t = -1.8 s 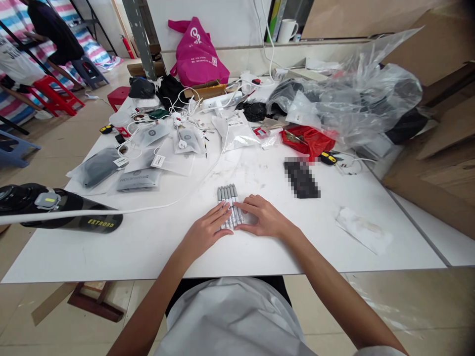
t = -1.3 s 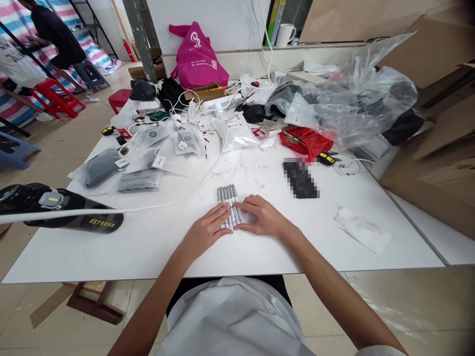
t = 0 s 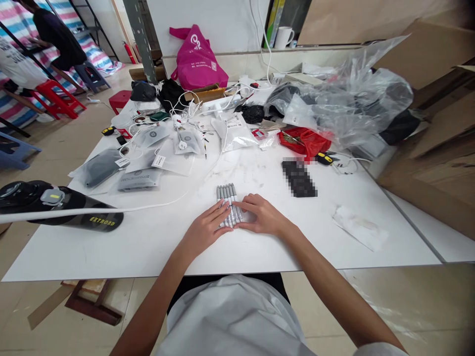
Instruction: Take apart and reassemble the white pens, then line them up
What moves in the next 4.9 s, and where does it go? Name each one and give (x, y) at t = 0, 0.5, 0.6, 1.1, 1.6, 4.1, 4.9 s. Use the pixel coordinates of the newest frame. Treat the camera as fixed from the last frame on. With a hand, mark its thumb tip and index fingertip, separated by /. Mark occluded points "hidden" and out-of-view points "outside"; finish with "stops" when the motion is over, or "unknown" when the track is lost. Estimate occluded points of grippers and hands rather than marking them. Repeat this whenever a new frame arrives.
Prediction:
left hand: (231, 229)/(236, 208) (231, 228)/(238, 213) (231, 228)/(238, 213) (230, 227)/(239, 212) (231, 227)/(239, 212) (243, 329)/(242, 313) (214, 180)/(212, 190)
right hand: (235, 227)/(230, 205) (236, 225)/(231, 205) (235, 225)/(231, 205) (235, 224)/(231, 205) (235, 224)/(231, 205) (233, 189)/(246, 189) (232, 189)/(244, 189)

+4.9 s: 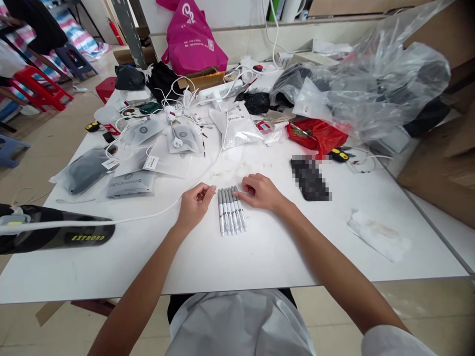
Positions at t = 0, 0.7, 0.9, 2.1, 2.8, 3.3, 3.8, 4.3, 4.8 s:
white pen with grey grip: (220, 212) (219, 212) (221, 213) (196, 189) (244, 170) (248, 170) (248, 175) (236, 188) (232, 189)
left hand: (215, 187)/(212, 198) (216, 200)/(211, 201) (219, 203)/(211, 204) (194, 188)/(192, 191) unknown
right hand: (235, 194)/(248, 194) (238, 187)/(248, 194) (238, 187)/(248, 194) (240, 186)/(245, 190) (249, 178)/(248, 178) (250, 177)/(251, 174) (248, 180)/(244, 174) (237, 191)/(236, 191) (237, 194)/(236, 198)

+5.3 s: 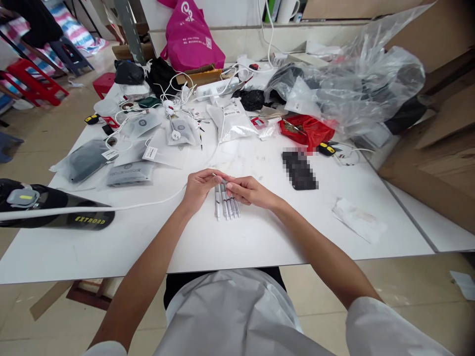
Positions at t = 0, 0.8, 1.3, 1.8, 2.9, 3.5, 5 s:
left hand: (224, 177)/(225, 177) (227, 175)/(224, 173) (221, 170)/(218, 173) (211, 165)/(210, 168) (225, 173)/(222, 172) (229, 181)/(230, 179) (229, 181)/(228, 177)
right hand: (227, 184)/(229, 196) (233, 180)/(231, 178) (236, 177)/(234, 175) (236, 176)/(233, 174) (235, 177)/(233, 175) (232, 182)/(231, 180) (234, 182)/(230, 178)

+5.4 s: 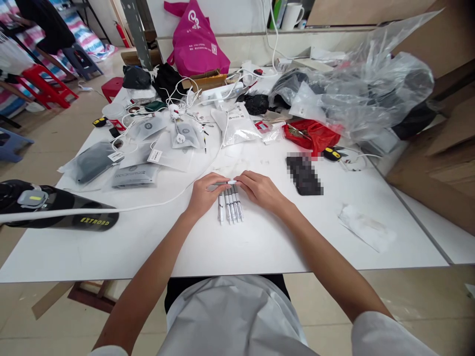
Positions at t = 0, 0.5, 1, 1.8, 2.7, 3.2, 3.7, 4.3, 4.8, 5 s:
white pen with grey grip: (229, 183) (230, 182) (233, 178) (240, 173) (268, 170) (285, 174) (286, 168) (283, 171) (260, 157) (247, 169)
white pen with grey grip: (221, 206) (221, 206) (221, 206) (221, 206) (221, 206) (221, 206) (221, 203) (216, 207) (206, 207) (209, 209)
left hand: (232, 186)/(232, 181) (232, 185)/(231, 180) (229, 182)/(229, 178) (223, 175)/(223, 173) (218, 170)/(224, 176) (218, 169)/(223, 177) (223, 184)/(220, 182) (216, 189)/(218, 185) stops
right hand: (238, 185)/(234, 183) (238, 185)/(235, 183) (239, 184)/(235, 178) (246, 171)/(246, 172) (284, 144)/(278, 158) (299, 150)/(299, 164) (302, 148)/(300, 161) (299, 148)/(298, 163) (277, 150)/(274, 155) (248, 171)/(255, 171)

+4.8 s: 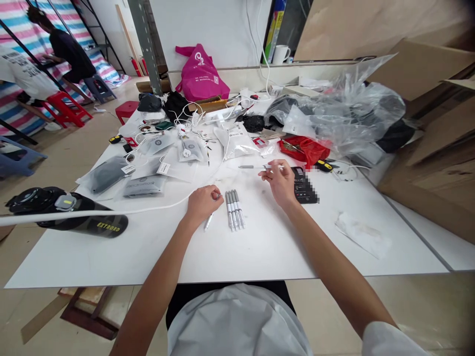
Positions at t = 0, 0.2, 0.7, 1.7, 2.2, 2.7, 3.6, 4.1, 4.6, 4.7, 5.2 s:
white pen with grey grip: (258, 168) (247, 179) (245, 192) (246, 188) (246, 188) (245, 186) (248, 192) stops
white pen with grey grip: (211, 214) (213, 215) (219, 187) (233, 188) (232, 188) (234, 188) (231, 185) (232, 177) (231, 178) (232, 178) (231, 182)
left hand: (221, 198)/(220, 198) (221, 196)/(221, 195) (205, 174)/(207, 176) (227, 185)/(228, 182) (230, 187)/(225, 180) (232, 189)/(230, 184) (223, 179)/(220, 193) (213, 174)/(211, 188) (215, 175)/(213, 188) (215, 176)/(213, 188) (222, 180)/(218, 186)
right hand: (273, 162)/(271, 167) (249, 181)/(255, 181) (247, 201)/(244, 196) (238, 193)/(237, 197) (239, 193)/(239, 194) (239, 195)/(237, 192) (244, 187)/(240, 186) (252, 180)/(249, 181) (252, 181)/(248, 181) (252, 181)/(248, 181) (249, 184)/(245, 184)

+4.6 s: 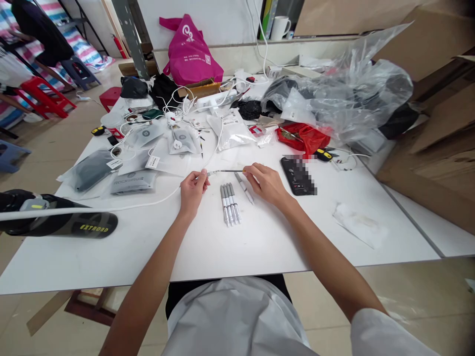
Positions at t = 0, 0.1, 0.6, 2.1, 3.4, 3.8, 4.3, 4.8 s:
left hand: (207, 169)/(205, 182) (208, 169)/(206, 183) (215, 174)/(211, 180) (219, 178)/(219, 179) (216, 177)/(215, 178) (216, 176)/(216, 177) (216, 177)/(216, 178) (218, 180)/(219, 180)

